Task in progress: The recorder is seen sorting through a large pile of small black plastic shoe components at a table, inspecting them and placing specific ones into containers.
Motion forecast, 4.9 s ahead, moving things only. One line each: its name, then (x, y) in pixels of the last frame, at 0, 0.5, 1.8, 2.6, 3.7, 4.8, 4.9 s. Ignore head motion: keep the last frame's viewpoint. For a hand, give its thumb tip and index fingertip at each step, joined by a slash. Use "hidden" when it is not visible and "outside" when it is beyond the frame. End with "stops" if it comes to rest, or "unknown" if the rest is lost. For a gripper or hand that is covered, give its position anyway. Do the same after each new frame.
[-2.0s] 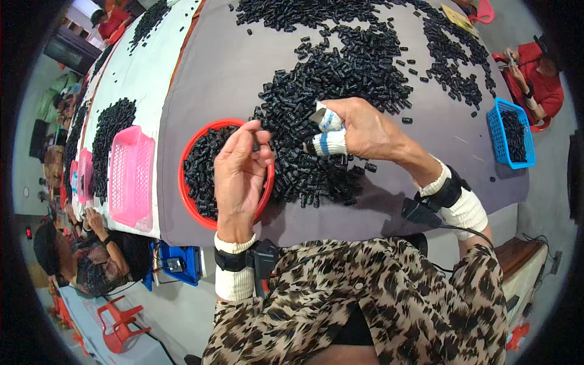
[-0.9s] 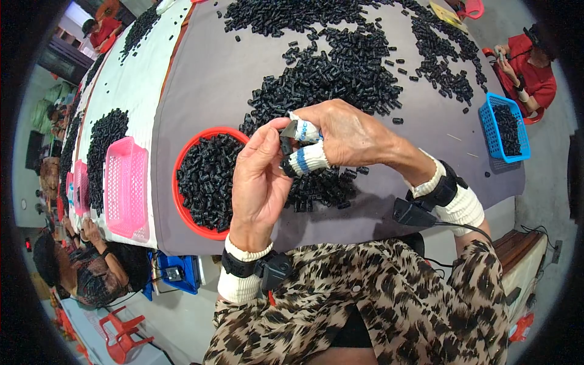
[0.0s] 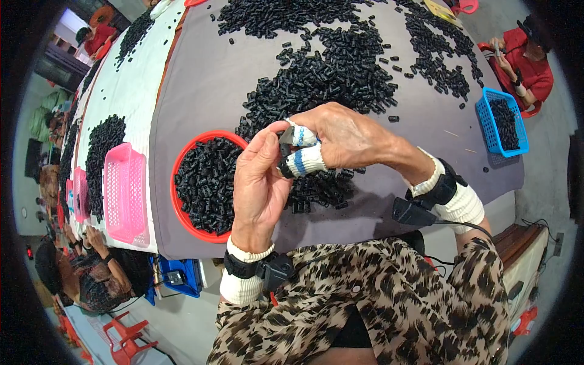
small metal trimming blade: (287, 136) (290, 138) (309, 120) (293, 130) (294, 134) stops
small black plastic piece: (285, 150) (288, 152) (297, 144) (293, 146) (293, 149) stops
left hand: (264, 139)/(280, 122) (271, 138)/(284, 123) (288, 153)/(290, 127) (277, 139)/(287, 120) stops
right hand: (296, 164)/(296, 146) (299, 163)/(305, 151) (310, 146)/(316, 133) (302, 166)/(313, 144) (299, 170)/(303, 148) (303, 169)/(308, 152) (301, 168)/(313, 155)

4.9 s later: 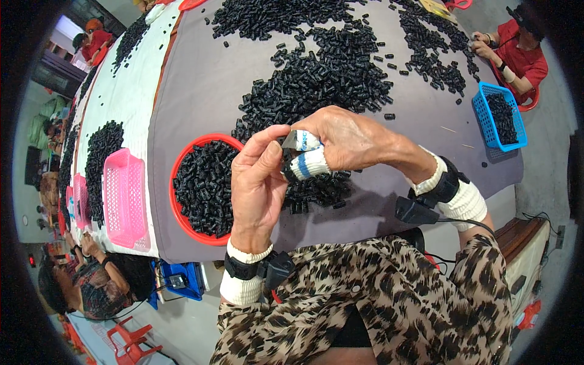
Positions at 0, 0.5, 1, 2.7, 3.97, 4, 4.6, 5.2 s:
small metal trimming blade: (290, 140) (289, 127) (284, 129) (317, 102) (253, 109) (254, 108) (257, 117) (266, 125)
small black plastic piece: (287, 154) (277, 144) (279, 140) hidden hidden hidden hidden hidden
small black plastic piece: hidden hidden hidden hidden (238, 130) (238, 129) (251, 132) (261, 133)
left hand: (267, 144)/(279, 127) (262, 141)/(271, 120) (271, 140)/(278, 124) (286, 159)/(283, 152) (218, 131)/(230, 106) (219, 130)/(230, 106) (232, 126)/(244, 105) (245, 127)/(257, 107)
right hand: (294, 170)/(307, 157) (292, 165)/(300, 149) (288, 163)/(297, 143) (312, 127)/(323, 125) (252, 153)/(263, 130) (252, 153)/(263, 129) (259, 156)/(265, 129) (272, 152)/(283, 135)

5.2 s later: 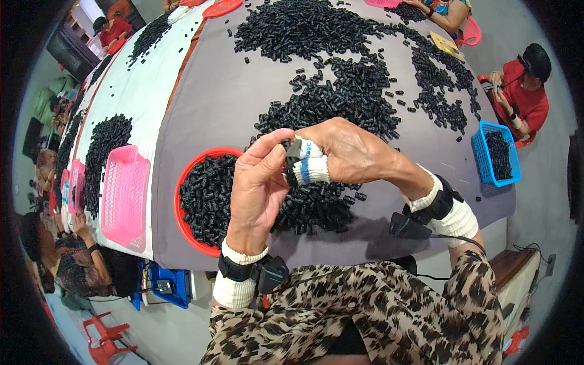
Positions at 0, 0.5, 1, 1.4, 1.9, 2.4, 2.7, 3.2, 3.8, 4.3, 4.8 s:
small metal trimming blade: (294, 149) (300, 143) (301, 148) (301, 143) (304, 148) (313, 138) (322, 132) (329, 138) (316, 138) (325, 151) (343, 145)
small black plastic piece: (289, 155) (296, 157) (297, 161) (299, 158) (302, 159) (300, 154) (303, 149) (307, 151) hidden hidden hidden
left hand: (276, 147)/(288, 131) (280, 152)/(292, 132) (283, 151)/(294, 133) (288, 150)/(297, 132) (291, 151)/(300, 133) (284, 149)/(294, 133) (292, 152)/(297, 132) (300, 152)/(305, 135) (202, 185)/(198, 175) (211, 193)/(207, 188) (225, 187)/(222, 179)
right hand: (298, 174)/(307, 159) (304, 175)/(315, 160) (304, 175)/(313, 163) (307, 179)/(312, 161) (307, 177)/(316, 164) (305, 180)/(310, 162) (310, 165)/(317, 150) (312, 167)/(320, 155) (305, 163)/(318, 159) (316, 172)/(333, 169) (337, 165)/(349, 167)

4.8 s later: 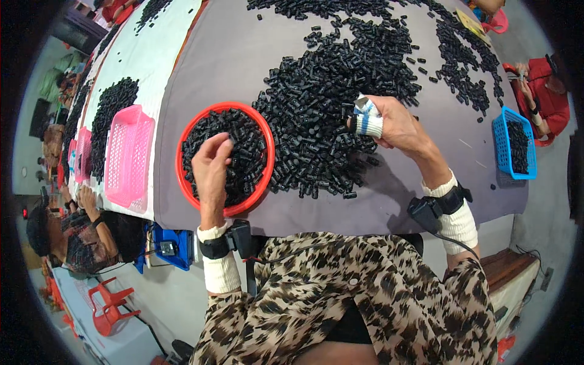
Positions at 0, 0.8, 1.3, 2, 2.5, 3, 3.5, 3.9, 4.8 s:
small metal trimming blade: (360, 103) (359, 111) (324, 88) (329, 70) (332, 56) (334, 71) (318, 83) (317, 86) (319, 94)
small black plastic piece: hidden hidden (302, 104) (305, 100) (303, 95) (301, 89) (308, 96) (310, 99) (313, 102)
left hand: (229, 142)/(227, 134) (324, 139)/(322, 133) (284, 100)/(296, 81) (288, 88)/(304, 76) (295, 86)/(310, 81) (279, 79)/(300, 68) (288, 82)/(308, 70) (286, 87)/(307, 74) (292, 91)/(314, 76)
right hand: (351, 123)/(364, 127) (352, 132)/(363, 133) (316, 128)/(324, 111) (320, 102)/(319, 81) (316, 83)/(327, 83) (320, 113)/(332, 97) (315, 125)/(333, 106) (318, 129)/(324, 104) (318, 122)/(331, 109)

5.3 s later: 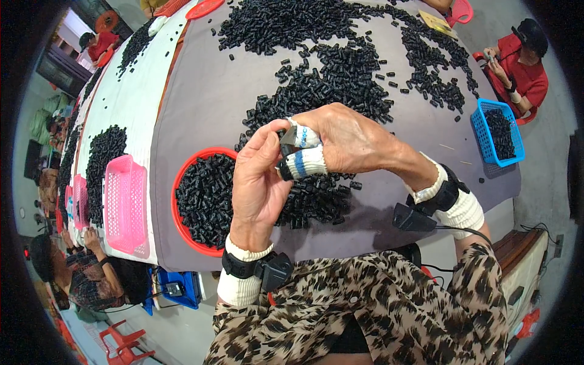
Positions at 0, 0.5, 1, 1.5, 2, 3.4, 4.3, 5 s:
small metal trimming blade: (289, 136) (306, 132) (307, 124) (317, 134) (314, 150) hidden hidden hidden
left hand: (265, 139)/(282, 122) (265, 131)/(277, 119) (270, 142)/(279, 120) (283, 156)/(287, 130) (281, 182)/(287, 157) (169, 147)/(171, 139) (158, 205)/(159, 200) (189, 224)/(187, 234)
right hand: (293, 165)/(300, 145) (293, 164)/(306, 139) (289, 158)/(296, 151) (298, 160)/(298, 151) (303, 170)/(307, 167) (322, 260)/(316, 257) (338, 271)/(334, 267) (329, 272)/(324, 269)

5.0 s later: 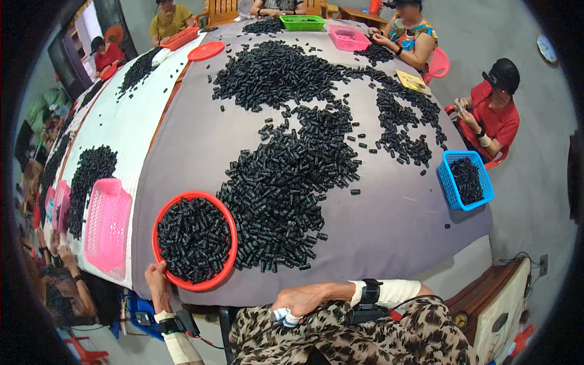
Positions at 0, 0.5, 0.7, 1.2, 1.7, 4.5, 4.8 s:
red plastic bowl: (195, 241) (193, 245) (183, 251) (147, 297) (168, 340) (163, 342) (153, 347)
left hand: (162, 261)/(159, 270) (155, 254)/(160, 250) (147, 262)/(152, 256) (123, 313)/(125, 305) (151, 357)/(154, 351) (135, 347)/(127, 332) (123, 349)/(119, 338)
right hand: (294, 319)/(290, 316) (296, 328)/(289, 326) (295, 326)/(289, 325) (251, 348)/(244, 351) (256, 357)/(253, 355) (259, 358)/(252, 359) (255, 356)/(252, 356)

